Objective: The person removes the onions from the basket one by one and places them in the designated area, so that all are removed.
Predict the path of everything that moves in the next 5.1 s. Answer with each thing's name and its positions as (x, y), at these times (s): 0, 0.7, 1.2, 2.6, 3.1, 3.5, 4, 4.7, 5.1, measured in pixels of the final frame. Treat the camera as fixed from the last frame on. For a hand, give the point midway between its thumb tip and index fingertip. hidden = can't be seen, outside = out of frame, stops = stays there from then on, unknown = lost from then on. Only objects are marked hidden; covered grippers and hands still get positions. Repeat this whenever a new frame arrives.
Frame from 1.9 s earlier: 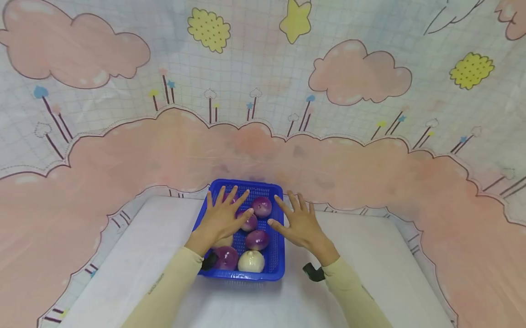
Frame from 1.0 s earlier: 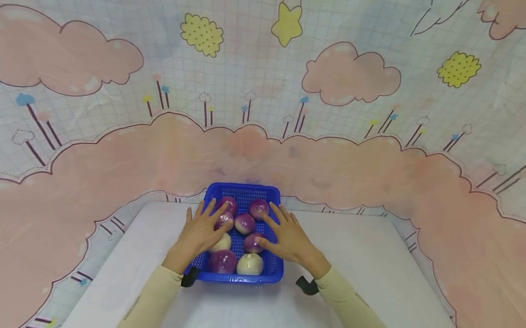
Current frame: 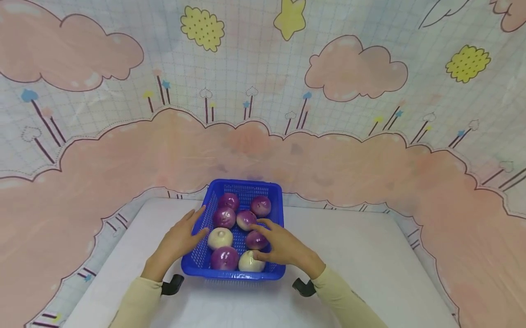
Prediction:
white onion: (251, 262) (251, 262) (250, 261) (250, 255) (260, 236) (276, 217) (291, 210) (302, 207) (302, 211)
left hand: (200, 218) (194, 224) (193, 227) stops
right hand: (246, 241) (242, 254) (240, 260) (242, 256) (253, 237) (270, 221) (285, 212) (295, 207) (296, 210)

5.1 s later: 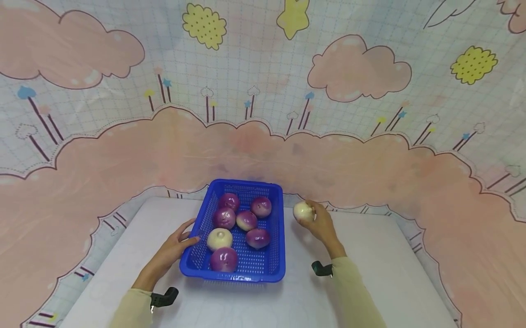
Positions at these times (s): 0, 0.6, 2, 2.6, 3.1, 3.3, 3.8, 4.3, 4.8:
right hand: (297, 211) (295, 219) (295, 209) (282, 207) (267, 215) (261, 219) (251, 228) (245, 236) (246, 240)

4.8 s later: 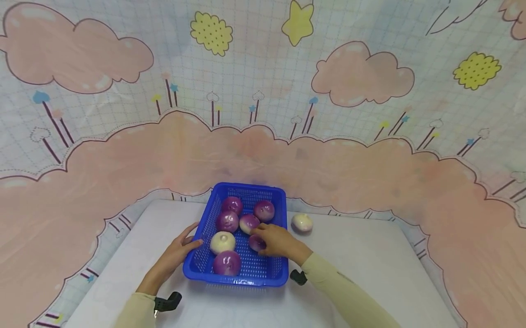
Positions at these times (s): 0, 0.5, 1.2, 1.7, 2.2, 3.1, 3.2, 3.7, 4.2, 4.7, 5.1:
purple and white onion: (259, 242) (259, 243) (256, 245) (256, 243) (259, 240) (278, 228) (281, 227) (295, 225) (311, 225) (320, 224) (328, 224)
right hand: (248, 243) (249, 243) (246, 244) (247, 243) (251, 241) (271, 227) (274, 227) (288, 225) (305, 225) (317, 223) (327, 221)

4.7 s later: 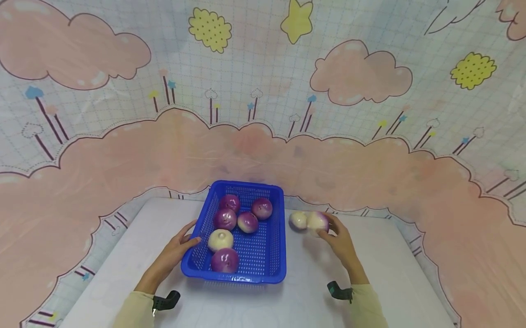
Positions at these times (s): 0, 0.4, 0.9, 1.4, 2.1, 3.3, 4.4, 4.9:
right hand: (314, 221) (324, 219) (323, 223) (322, 223) (327, 221) (331, 218) (296, 217) (274, 219)

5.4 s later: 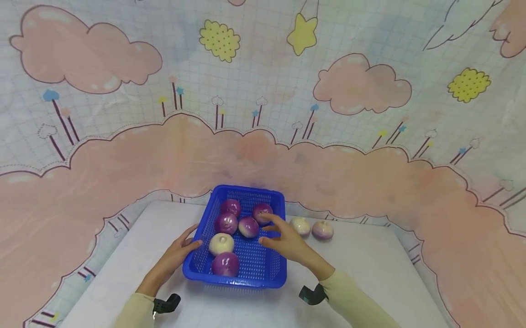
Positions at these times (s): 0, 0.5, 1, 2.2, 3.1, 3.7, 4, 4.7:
large purple onion: (225, 265) (225, 265) (225, 265) (225, 265) (227, 263) (228, 257) (232, 251) (246, 240)
right hand: (254, 227) (237, 235) (225, 247) (220, 259) (222, 258) (225, 249) (230, 243) (245, 233)

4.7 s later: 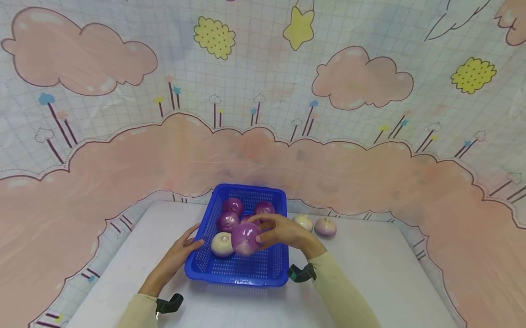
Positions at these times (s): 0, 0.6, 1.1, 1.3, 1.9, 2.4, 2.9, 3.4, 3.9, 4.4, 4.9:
large purple onion: (247, 239) (269, 227) (301, 216) (312, 212) (336, 215) (348, 221) (353, 226) (350, 230) stops
right hand: (245, 232) (270, 223) (302, 212) (314, 210) (339, 213) (351, 219) (353, 225) (352, 229) (350, 231) (353, 231) (365, 232)

